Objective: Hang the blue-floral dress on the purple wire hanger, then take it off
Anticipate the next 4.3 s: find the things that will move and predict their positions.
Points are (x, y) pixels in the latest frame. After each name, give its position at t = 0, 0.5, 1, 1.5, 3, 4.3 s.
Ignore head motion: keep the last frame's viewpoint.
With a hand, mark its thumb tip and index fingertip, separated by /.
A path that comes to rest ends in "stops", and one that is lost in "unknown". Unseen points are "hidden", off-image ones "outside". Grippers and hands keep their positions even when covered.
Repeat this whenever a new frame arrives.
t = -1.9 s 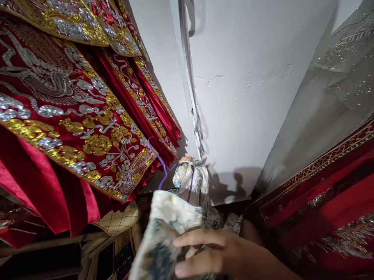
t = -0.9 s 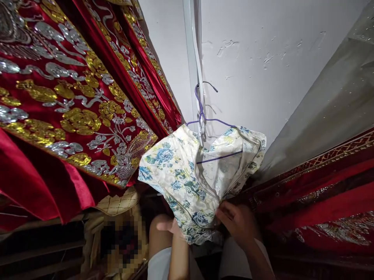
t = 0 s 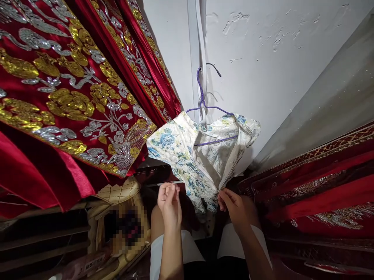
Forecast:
white dress with blue floral print: (203, 159) (207, 154) (208, 155) (207, 154) (210, 159) (216, 159)
left hand: (174, 185)/(170, 186) (188, 193)/(188, 199) (192, 196)/(189, 203) (189, 185)/(188, 191) (217, 194)/(217, 196) (165, 163)/(164, 161)
right hand: (219, 190)/(221, 203) (217, 191)/(219, 204) (219, 192)/(220, 203) (209, 191)/(211, 201) (223, 130)/(220, 141) (217, 176)/(218, 188)

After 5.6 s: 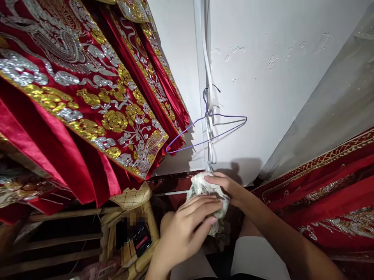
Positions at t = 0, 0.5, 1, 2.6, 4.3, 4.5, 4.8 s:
white dress with blue floral print: (207, 193) (217, 190) (210, 176) (213, 176) (195, 197) (207, 165) (200, 167)
purple wire hanger: (207, 126) (207, 126) (207, 126) (207, 126) (212, 153) (232, 115) (211, 126)
left hand: (209, 220)/(224, 207) (200, 185)/(192, 193) (175, 169)/(176, 170) (164, 142)/(175, 145) (211, 151)/(212, 147) unknown
right hand: (203, 179)/(202, 186) (230, 151)/(222, 136) (239, 152)/(237, 154) (274, 125)/(255, 126) (236, 174)/(234, 146) (246, 146)/(252, 116) (226, 159)/(222, 125)

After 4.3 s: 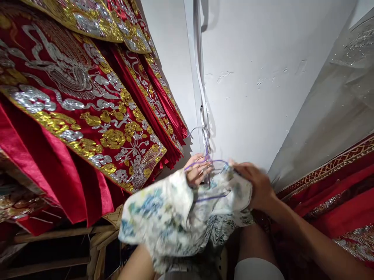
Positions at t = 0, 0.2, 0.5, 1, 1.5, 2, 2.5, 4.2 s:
white dress with blue floral print: (190, 214) (204, 179) (196, 181) (207, 181) (207, 177) (213, 172) (213, 179) (225, 213)
purple wire hanger: (207, 167) (227, 128) (207, 140) (212, 137) stops
right hand: (233, 188)/(229, 160) (241, 159)/(245, 130) (222, 173)/(216, 140) (222, 213)/(222, 222) (225, 215)/(230, 229) (222, 207)/(223, 217) (220, 155)/(216, 159) (229, 184)/(216, 194)

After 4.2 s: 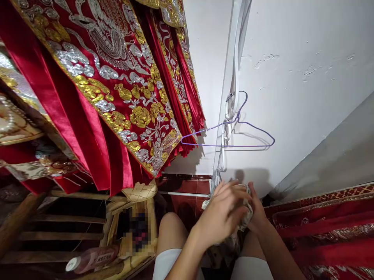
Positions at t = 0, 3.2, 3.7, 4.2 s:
white dress with blue floral print: (241, 212) (225, 208) (227, 184) (216, 183)
right hand: (248, 182)/(231, 191) (245, 247)/(226, 194) (301, 240)/(275, 225) (229, 212)/(228, 229)

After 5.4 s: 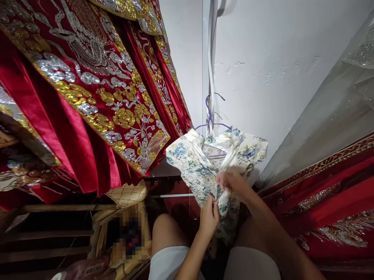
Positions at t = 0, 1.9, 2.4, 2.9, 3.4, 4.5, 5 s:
white dress with blue floral print: (215, 171) (233, 188) (225, 222) (203, 192) (215, 184) (229, 178) (236, 172)
left hand: (217, 203)/(216, 208) (228, 199)/(235, 204) (214, 212)/(213, 218) (169, 195)/(174, 194) (176, 150)/(179, 147) (196, 140)/(192, 148) (181, 141)/(183, 145)

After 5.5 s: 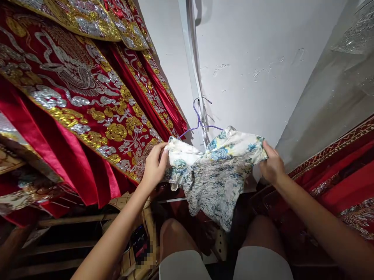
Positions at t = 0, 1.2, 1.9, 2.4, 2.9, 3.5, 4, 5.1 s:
white dress with blue floral print: (215, 171) (202, 167) (204, 172) (201, 176) (201, 178) (215, 172) (211, 176) (211, 167)
purple wire hanger: (200, 131) (223, 117) (204, 132) stops
left hand: (166, 149)/(169, 145) (174, 166)/(188, 163) (202, 202)/(201, 194) (206, 207)/(205, 197) (185, 204)/(179, 202) (217, 219)/(219, 226) (222, 219)/(223, 223) (158, 167)/(159, 167)
right hand: (258, 137)/(244, 137) (234, 149)/(243, 129) (218, 200)/(217, 209) (219, 196)/(223, 209) (223, 205)/(225, 216) (218, 214)/(220, 224) (219, 143)/(218, 147) (221, 188)/(222, 196)

